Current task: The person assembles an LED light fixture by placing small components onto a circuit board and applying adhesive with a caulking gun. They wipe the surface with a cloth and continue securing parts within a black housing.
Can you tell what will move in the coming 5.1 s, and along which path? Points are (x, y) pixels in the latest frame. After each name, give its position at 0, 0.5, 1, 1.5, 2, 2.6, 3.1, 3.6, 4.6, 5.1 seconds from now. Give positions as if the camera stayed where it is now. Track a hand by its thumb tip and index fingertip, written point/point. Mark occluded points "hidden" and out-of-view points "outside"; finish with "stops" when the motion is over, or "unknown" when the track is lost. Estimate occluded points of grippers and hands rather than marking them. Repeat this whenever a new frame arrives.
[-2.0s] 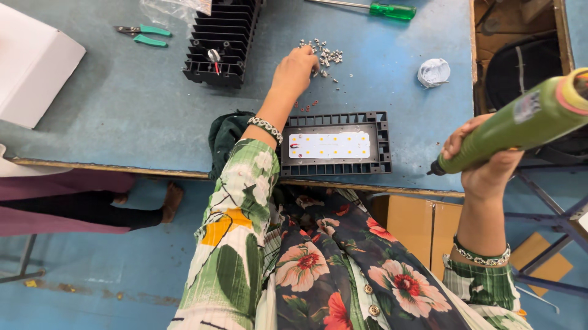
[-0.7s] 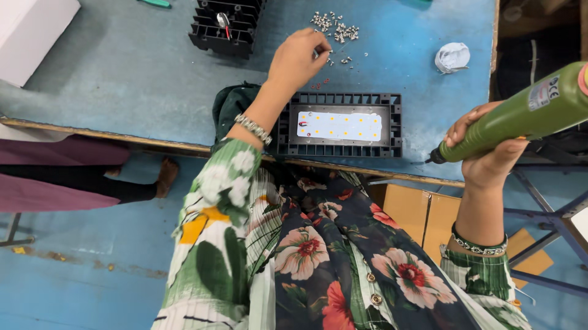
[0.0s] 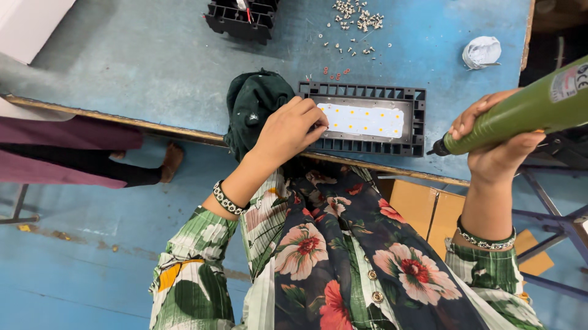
green electric screwdriver: (516, 114) (511, 115) (504, 114) (483, 117) (362, 67) (309, 69) (296, 61) (298, 53) outside outside
small silver screw: (326, 127) hidden hidden hidden hidden (323, 117) (321, 116) hidden hidden hidden
left hand: (322, 129)/(319, 124) (325, 128)/(321, 122) (322, 126)/(321, 121) (318, 124)/(321, 120) (321, 120)/(322, 116) (319, 119)/(321, 114) (319, 120)/(322, 111) (318, 114)/(321, 110) (316, 52)/(317, 45) (334, 51)/(334, 49)
right hand: (538, 145)/(487, 120) (533, 146)/(483, 122) (533, 143)/(481, 120) (569, 140)/(487, 121) (475, 98)/(391, 75) (431, 94)/(365, 72) (418, 86)/(352, 66) (407, 70)/(339, 68) (562, 125)/(529, 98) (527, 112)/(516, 86)

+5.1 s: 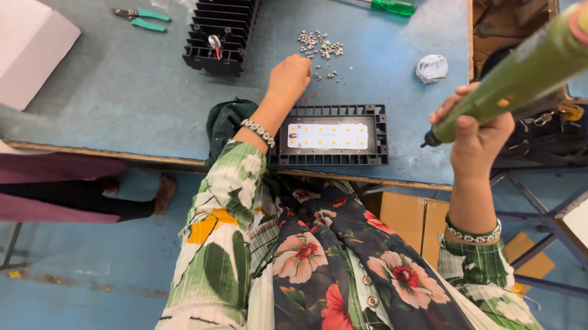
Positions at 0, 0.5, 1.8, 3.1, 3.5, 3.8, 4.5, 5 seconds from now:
green electric screwdriver: (510, 81) (447, 48) stops
left hand: (307, 77)/(306, 75) (296, 100)/(292, 99) (290, 99)/(290, 94) (298, 99)/(296, 87) (301, 95)/(297, 84) (330, 102)/(328, 99) (349, 130)/(347, 126) (348, 129)/(345, 126)
right hand: (466, 120)/(458, 98) (381, 140)/(393, 117) (384, 119)/(382, 104) (411, 114)/(411, 113) (413, 113)/(413, 111) (410, 117)/(411, 115) (413, 120)/(413, 118) (411, 121)/(413, 120)

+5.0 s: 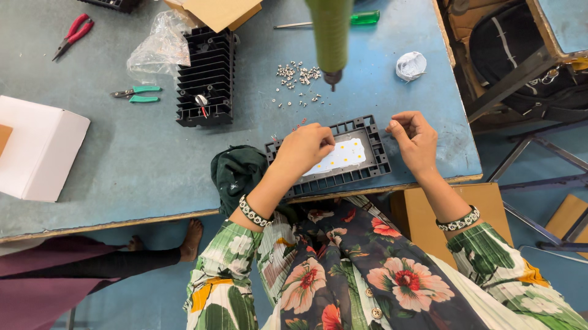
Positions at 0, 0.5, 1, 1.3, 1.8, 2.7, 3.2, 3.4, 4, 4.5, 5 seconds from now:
left hand: (331, 148)/(328, 146) (342, 141)/(341, 139) (345, 141)/(344, 140) (338, 135)/(344, 130) (337, 138)/(342, 134) (338, 144)/(338, 138) (337, 141)/(340, 135) (339, 143)/(340, 139) stops
right hand: (393, 121)/(395, 119) (390, 123)/(393, 120) (389, 124)/(392, 121) (388, 124)/(391, 120) (386, 125)/(390, 119) (382, 126)/(388, 121) stops

